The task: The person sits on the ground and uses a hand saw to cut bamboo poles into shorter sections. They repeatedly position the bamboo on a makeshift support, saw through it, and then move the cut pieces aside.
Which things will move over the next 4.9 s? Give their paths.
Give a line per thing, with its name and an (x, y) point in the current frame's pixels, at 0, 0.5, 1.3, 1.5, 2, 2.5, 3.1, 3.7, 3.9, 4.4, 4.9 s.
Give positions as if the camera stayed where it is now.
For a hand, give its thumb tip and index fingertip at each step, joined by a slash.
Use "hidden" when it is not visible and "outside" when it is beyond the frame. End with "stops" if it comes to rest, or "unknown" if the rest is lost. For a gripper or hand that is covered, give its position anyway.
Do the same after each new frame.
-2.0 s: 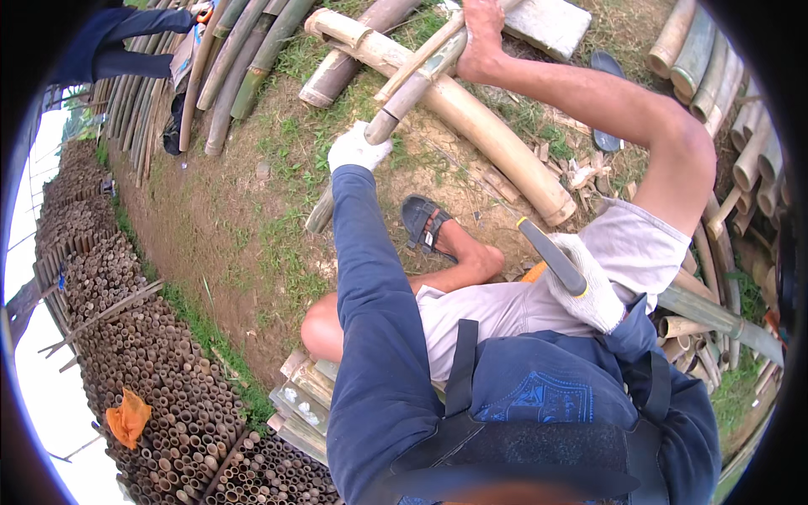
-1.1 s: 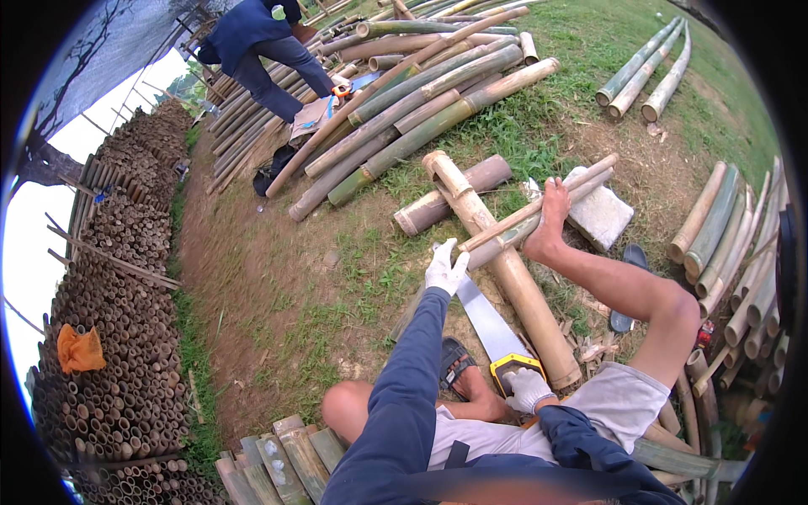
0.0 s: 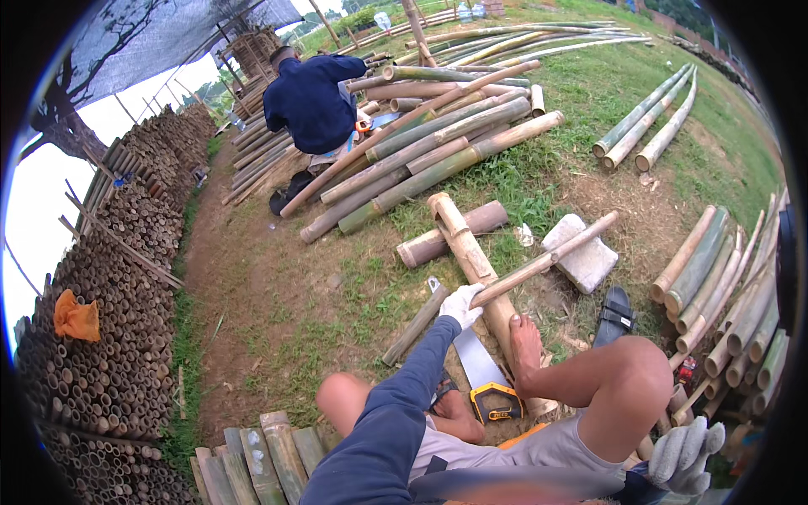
thin split bamboo strip: (547, 261) (569, 272) (567, 277) (565, 278) stops
green bamboo pole section: (545, 265) (560, 266) (561, 264) (589, 265) (635, 344) (677, 340) (710, 286) (715, 304) stops
gray-green bamboo pole section: hidden hidden hidden hidden (709, 283) (709, 283) (709, 283) (709, 283) (709, 283) (705, 283) (691, 301)
left hand: (480, 310)/(480, 288) (489, 323)/(484, 312) (488, 323)/(475, 303) (495, 330)/(486, 307) (519, 356)/(524, 335) (507, 343)/(509, 326) (494, 347)/(495, 332) (495, 349)/(497, 333) stops
right hand: (700, 488)/(713, 435) (588, 361)/(584, 352) (558, 357)/(554, 348) (546, 352)/(546, 340) (572, 340)/(574, 330) (660, 330)/(661, 333) (675, 312)/(692, 328) (682, 321)/(678, 327) (678, 325)/(677, 329) (664, 315)/(683, 329) (639, 335)/(651, 345)

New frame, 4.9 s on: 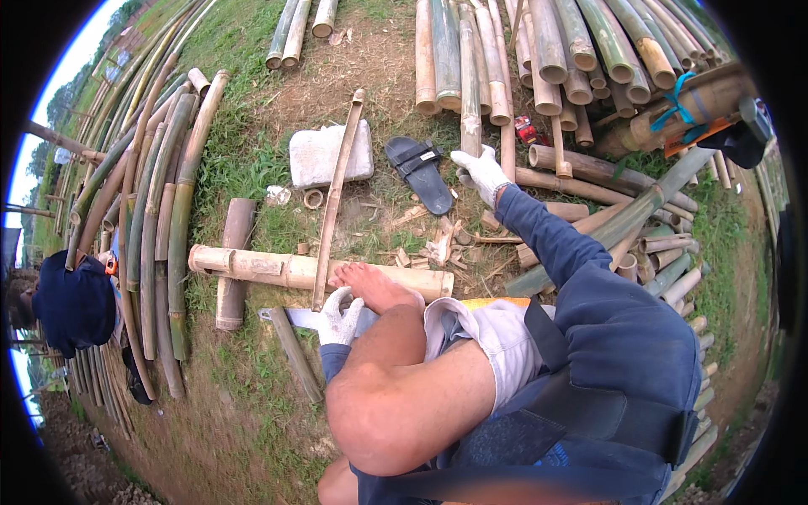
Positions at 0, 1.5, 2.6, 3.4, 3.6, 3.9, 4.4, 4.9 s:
gray-green bamboo pole section: (470, 82) (421, 164) (417, 131) (378, 181) (373, 174) (349, 187) (356, 189) (378, 217)
left hand: (362, 302)/(350, 290) (376, 285)/(375, 277) (378, 290)/(380, 283) (378, 286)/(381, 277) (379, 283)/(383, 275) (376, 281)/(381, 273) (376, 280)/(381, 272) (339, 272)/(343, 258)
right hand: (450, 156)/(471, 148) (427, 167)/(420, 154) (403, 197)/(396, 166) (375, 209)/(395, 184) (372, 202)/(389, 174) (334, 187)/(346, 178) (343, 197)/(355, 176) (439, 231)/(409, 224)

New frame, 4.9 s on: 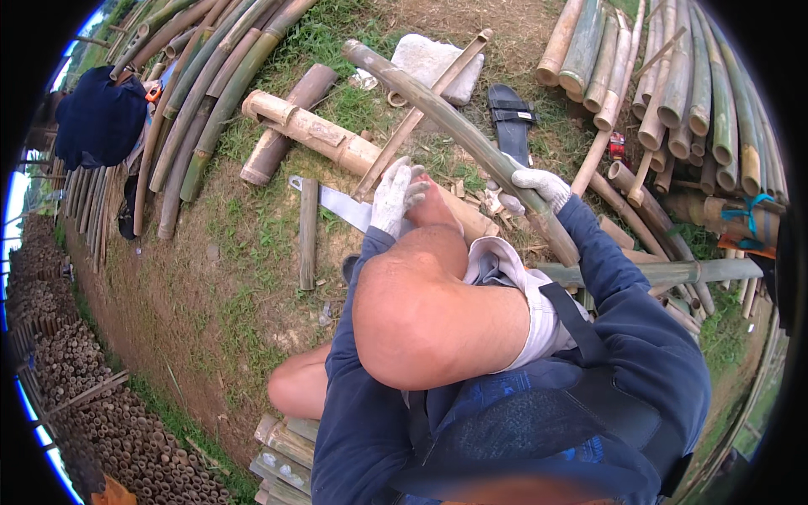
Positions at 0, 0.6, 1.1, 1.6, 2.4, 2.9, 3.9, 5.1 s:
gray-green bamboo pole section: (470, 135) (414, 184) (418, 165) (485, 174) (527, 186) (549, 193) (676, 334) hidden
left hand: (398, 169)/(405, 160) (366, 152)/(357, 141) (343, 141)/(340, 125) (345, 145)/(352, 135) (387, 149)/(400, 154) (419, 167)/(419, 165) (408, 176)/(408, 175) (392, 183)/(389, 182)
right hand: (519, 177)/(490, 159) (466, 232)/(463, 201) (491, 213)/(493, 178) (521, 195)/(532, 174) (535, 181)/(517, 180) (551, 188)/(537, 185) (653, 317)/(665, 331) (587, 182)/(592, 172)

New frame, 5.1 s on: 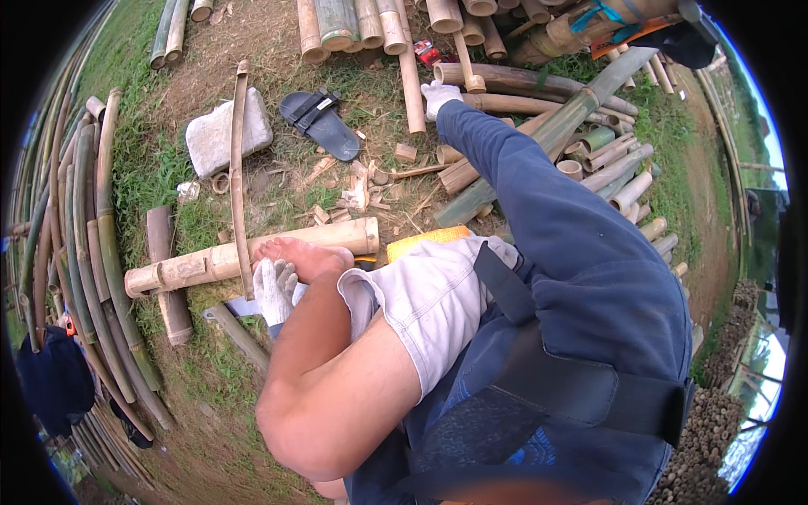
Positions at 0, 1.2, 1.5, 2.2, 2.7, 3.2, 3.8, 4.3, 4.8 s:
thin split bamboo strip: (236, 174) (236, 174) (236, 174) (236, 174) (236, 174) (237, 184) (236, 208) (222, 202) (217, 204)
long tan bamboo pole with gray end: (524, 105) (359, 200) (319, 223) (282, 273) (205, 272) (197, 234) (206, 232) (205, 219) (200, 214)
left hand: (264, 263)/(265, 260) (207, 314)/(218, 291) (192, 314)/(207, 288) (191, 429)/(188, 402) (218, 446)/(218, 430) (218, 384)/(235, 380) (226, 350)/(250, 344) (232, 341)/(254, 339) (233, 338)/(258, 339)
right hand: (428, 105)/(426, 93) (237, 333)/(212, 316) (339, 226)/(339, 222) (339, 190)/(327, 205) (209, 194)/(213, 205) (245, 219)/(256, 203) (234, 224)/(236, 219) (211, 221)/(232, 207) (207, 231)/(228, 208)

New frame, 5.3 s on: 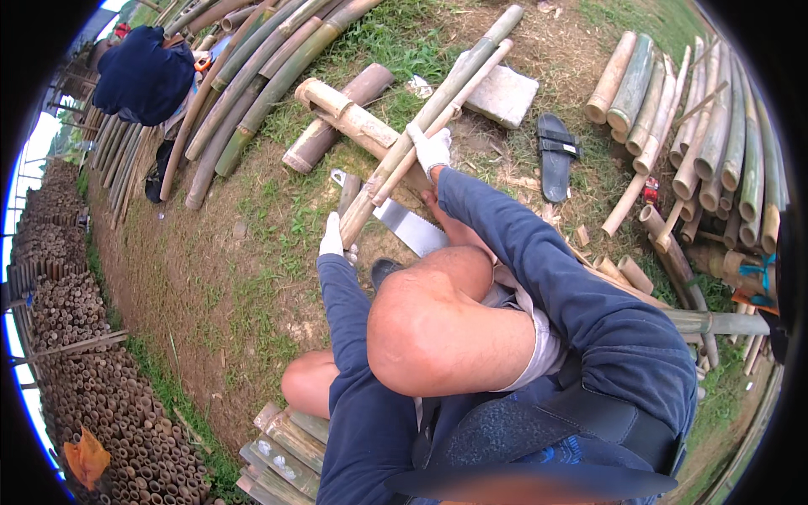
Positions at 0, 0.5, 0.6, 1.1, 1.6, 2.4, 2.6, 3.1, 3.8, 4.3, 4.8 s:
thin split bamboo strip: (441, 120) (443, 114) (442, 116) (449, 121) (448, 122) (445, 121) (451, 120) (541, 118) (539, 130) stops
long tan bamboo pole with gray end: (423, 120) (415, 135) (410, 143) (421, 129) (427, 122) (421, 131) (419, 132) (422, 122) (429, 114) (421, 121) (422, 122)
left hand: (331, 210)/(350, 227) (332, 210)/(350, 228) (333, 210)/(351, 228) (331, 210)/(349, 228) (331, 209)/(348, 227) (334, 208)/(348, 227) (335, 207)/(348, 226) (355, 200)/(356, 211) (365, 194)/(346, 190) (369, 207)/(346, 195) (337, 196)/(325, 192)
right hand: (407, 126)/(439, 129) (420, 120)/(440, 124) (428, 116)/(442, 122) (434, 112)/(451, 120) (426, 122)/(436, 130) (426, 121)/(430, 125) (434, 120)/(438, 125) (542, 151)/(550, 146) (600, 227)/(605, 182) (473, 287)/(468, 279) (477, 304)/(472, 292)

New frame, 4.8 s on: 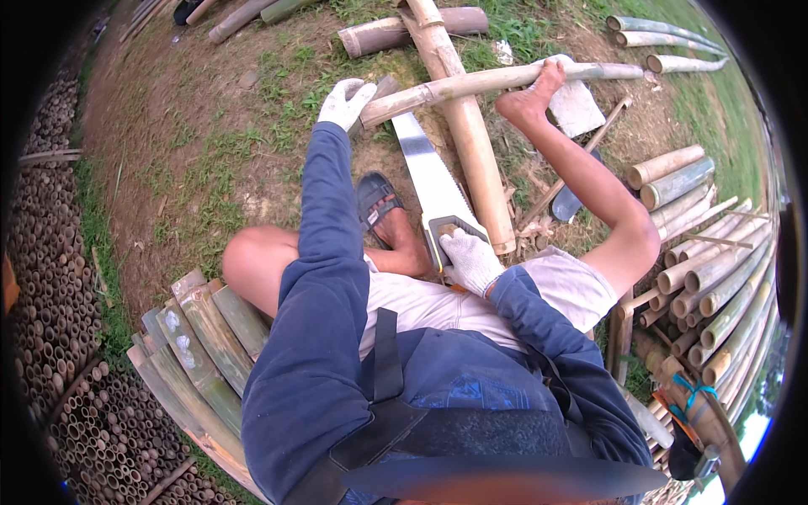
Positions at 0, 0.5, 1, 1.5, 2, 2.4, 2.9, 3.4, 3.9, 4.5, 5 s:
hand saw with yellow and black handle: (432, 183) (547, 215) (437, 114) (443, 130) (455, 148) (434, 117) (423, 99) (456, 154) (476, 193) (480, 202) (472, 184)
left hand: (376, 92)/(363, 83) (400, 125)/(387, 98) (396, 123)/(383, 94) (400, 124)/(385, 101) (403, 119)/(391, 101) stops
right hand: (449, 263)/(450, 250) (617, 342)/(624, 299) (446, 176)/(461, 158) (458, 187)/(473, 158) (481, 217)/(490, 183) (465, 184)/(473, 150) (460, 169)/(467, 138) (488, 226)/(495, 191) (515, 294)/(521, 259) (508, 277)/(513, 243) (505, 260)/(511, 229)

